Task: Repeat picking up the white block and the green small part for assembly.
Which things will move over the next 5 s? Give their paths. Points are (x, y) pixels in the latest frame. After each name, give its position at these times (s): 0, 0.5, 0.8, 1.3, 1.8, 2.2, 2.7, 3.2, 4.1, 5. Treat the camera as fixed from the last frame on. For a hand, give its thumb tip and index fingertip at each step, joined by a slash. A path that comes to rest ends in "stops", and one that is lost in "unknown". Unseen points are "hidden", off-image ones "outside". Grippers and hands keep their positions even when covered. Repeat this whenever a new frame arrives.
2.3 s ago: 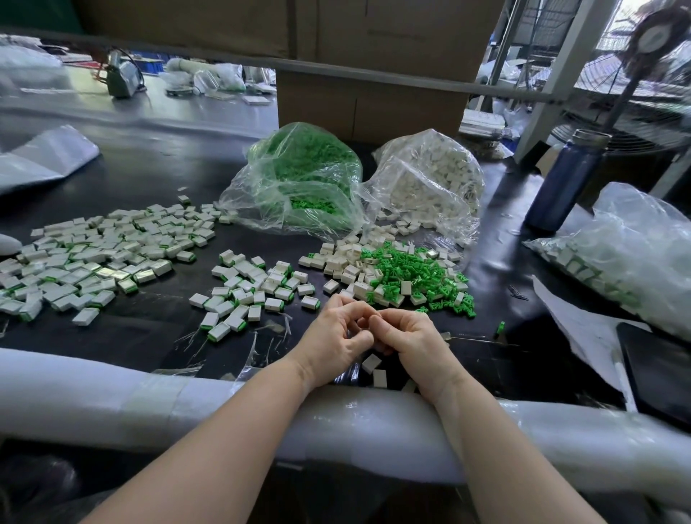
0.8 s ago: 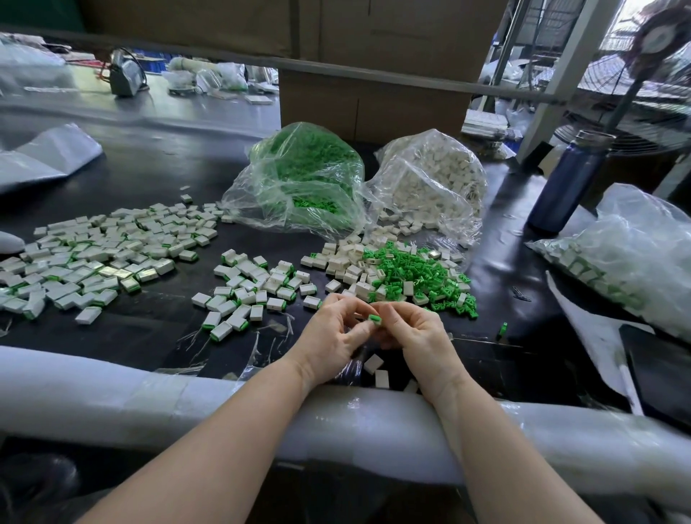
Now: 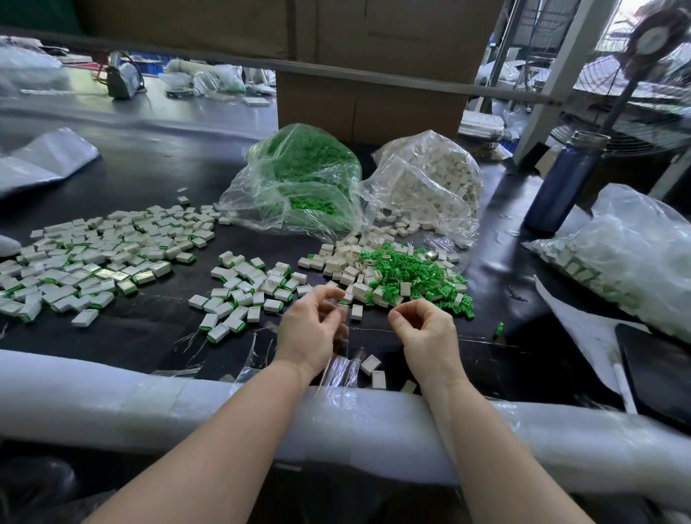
white block with green insert: (340, 305) (325, 300) (317, 297) (302, 293) stops
white block: (356, 311) (356, 311) (356, 311) (355, 317) (354, 323) (359, 322) (368, 323) (369, 320) (366, 322) (369, 338)
small green part: hidden (395, 315) (395, 315) (391, 316) (388, 318) (385, 319) (376, 320) (379, 318) (373, 321) hidden
left hand: (340, 306)/(347, 294) (331, 309)/(314, 284) (342, 307)/(334, 281) (364, 321)/(367, 317) (362, 329)/(366, 318) (363, 321)/(373, 314) (367, 319)/(371, 319) (366, 317)/(370, 317) (364, 317)/(371, 318) (370, 331)/(377, 334)
right hand: (388, 312)/(388, 315) (402, 316)/(398, 309) (403, 317)/(399, 300) (396, 320)/(388, 316) (390, 320)/(382, 315) (380, 321)/(379, 315) (378, 320)/(384, 314) (377, 317)/(384, 315) (372, 321)/(377, 319) (368, 340)/(377, 330)

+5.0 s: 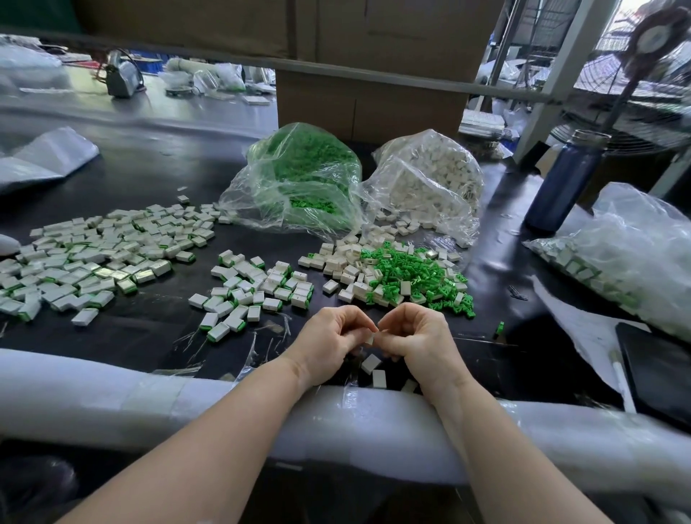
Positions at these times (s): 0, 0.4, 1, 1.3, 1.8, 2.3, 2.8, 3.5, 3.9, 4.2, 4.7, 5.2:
white block: (369, 337) (366, 323) (366, 329) (366, 330) (365, 321) (366, 332) (371, 327) (367, 328) (369, 333) (368, 334) (366, 329) (364, 325)
left hand: (370, 330)/(377, 334) (372, 329)/(375, 317) (369, 322)/(370, 333) (369, 324)/(370, 335) (369, 319)/(370, 318) (367, 326)/(369, 336) (373, 321)/(375, 320) (366, 322)/(369, 322) (370, 325)/(370, 326) stops
right hand: (368, 339)/(378, 330) (374, 320)/(375, 319) (372, 325)/(371, 333) (371, 328)/(371, 335) (374, 319)/(374, 319) (373, 327)/(371, 336) (376, 323)/(374, 318) (372, 324)/(371, 330) (373, 330)/(373, 336) (372, 330)/(372, 336) (372, 327)/(373, 333) (367, 320)/(372, 325)

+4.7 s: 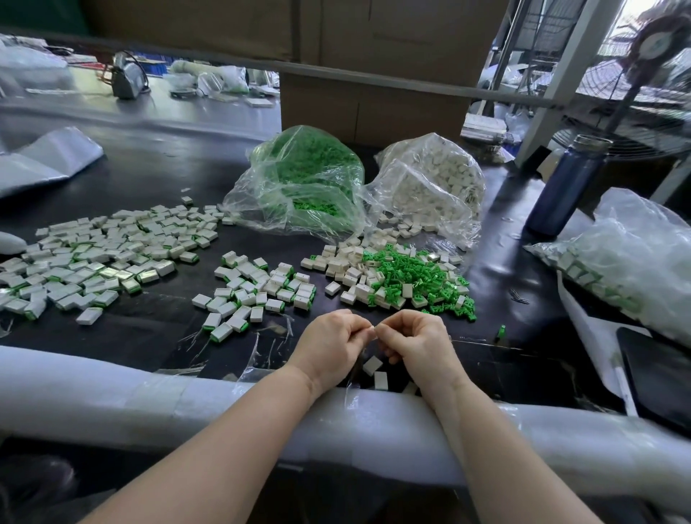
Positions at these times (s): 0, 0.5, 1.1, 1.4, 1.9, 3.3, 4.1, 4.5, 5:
left hand: (374, 324)/(375, 328) (369, 326)/(377, 328) (375, 334)/(387, 329) (377, 339)/(389, 334) (376, 339)/(388, 335) (377, 332)/(384, 330) (373, 322)/(377, 319) (326, 299)/(327, 279) (335, 311)/(306, 279)
right hand: (374, 329)/(375, 334) (369, 322)/(374, 327) (367, 321)/(359, 335) (368, 325)/(360, 336) (367, 325)/(361, 335) (368, 314)/(359, 332) (378, 317)/(378, 323) (413, 312)/(411, 306) (410, 318)/(429, 291)

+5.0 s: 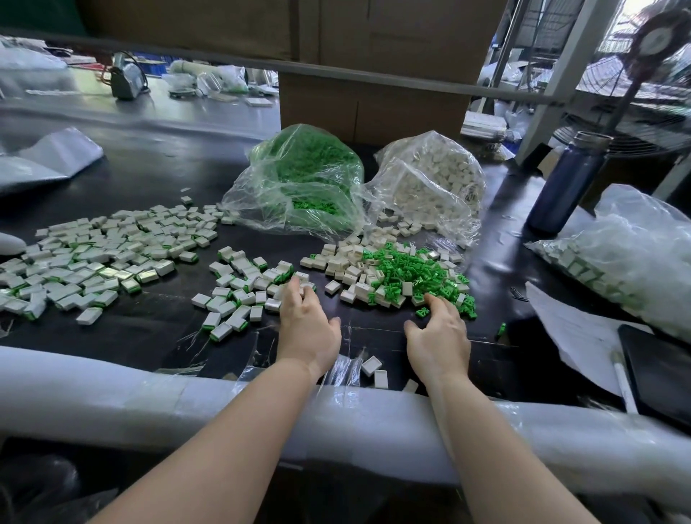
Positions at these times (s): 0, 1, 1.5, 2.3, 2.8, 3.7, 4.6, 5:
left hand: (335, 310)/(306, 278) (371, 322)/(370, 308) (364, 319)/(365, 304) (374, 324)/(373, 321) (371, 323)/(374, 319) (369, 334)/(377, 332) (368, 321)/(375, 327) (368, 327)/(373, 328)
right hand: (410, 316)/(430, 289) (410, 319)/(392, 310) (399, 321)/(402, 312) (378, 318)/(380, 316) (376, 322)/(369, 317) (373, 335)/(374, 327) (376, 321)/(376, 326) (376, 324)/(377, 331)

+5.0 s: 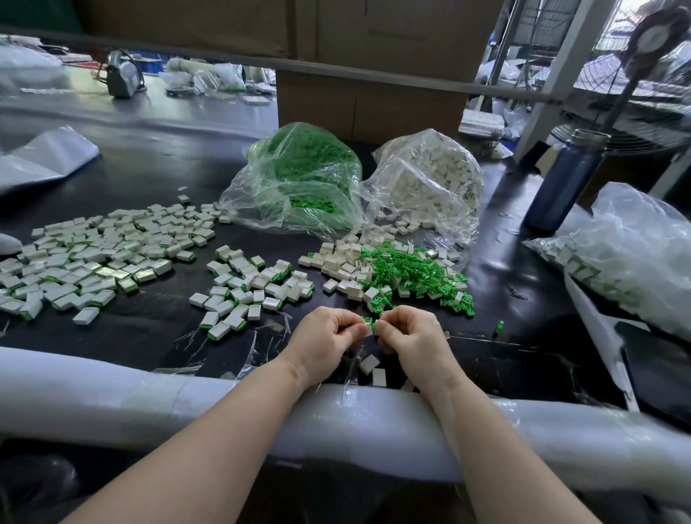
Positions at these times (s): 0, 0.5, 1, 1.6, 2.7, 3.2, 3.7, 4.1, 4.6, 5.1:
left hand: (366, 325)/(371, 327) (370, 327)/(373, 332) (369, 326)/(373, 330) (366, 325)/(377, 323) (375, 336)/(384, 329) stops
right hand: (374, 322)/(375, 330) (375, 324)/(374, 332) (371, 324)/(373, 331) (373, 316)/(372, 320) (364, 320)/(356, 330) stops

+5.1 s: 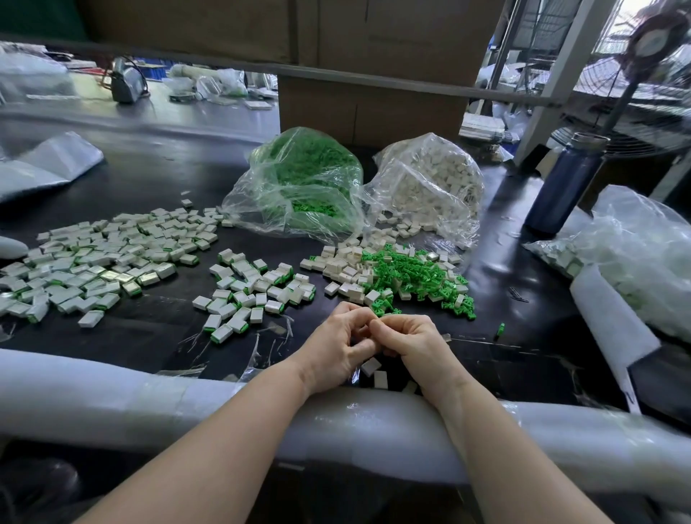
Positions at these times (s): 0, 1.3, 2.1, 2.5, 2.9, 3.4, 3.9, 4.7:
white block: hidden (368, 327) (348, 314) (332, 310) (317, 307) (298, 303) stops
small green part: hidden (371, 325) (354, 313) hidden hidden hidden hidden hidden
small green part: hidden hidden hidden (396, 314) (396, 314) (396, 314) (402, 323) (379, 318)
left hand: (378, 338)/(384, 332) (377, 328)/(379, 325) (348, 314)/(358, 303) (324, 308)/(310, 290) (327, 313)/(310, 287) (375, 325)/(379, 301) (369, 334)/(375, 322) (369, 320)/(368, 313)
right hand: (366, 324)/(357, 334) (371, 323)/(374, 325) (385, 312)/(387, 321) (397, 311)/(400, 321) (403, 319)/(397, 315) (408, 324)/(401, 298) (406, 318)/(408, 318) (380, 320)/(377, 315)

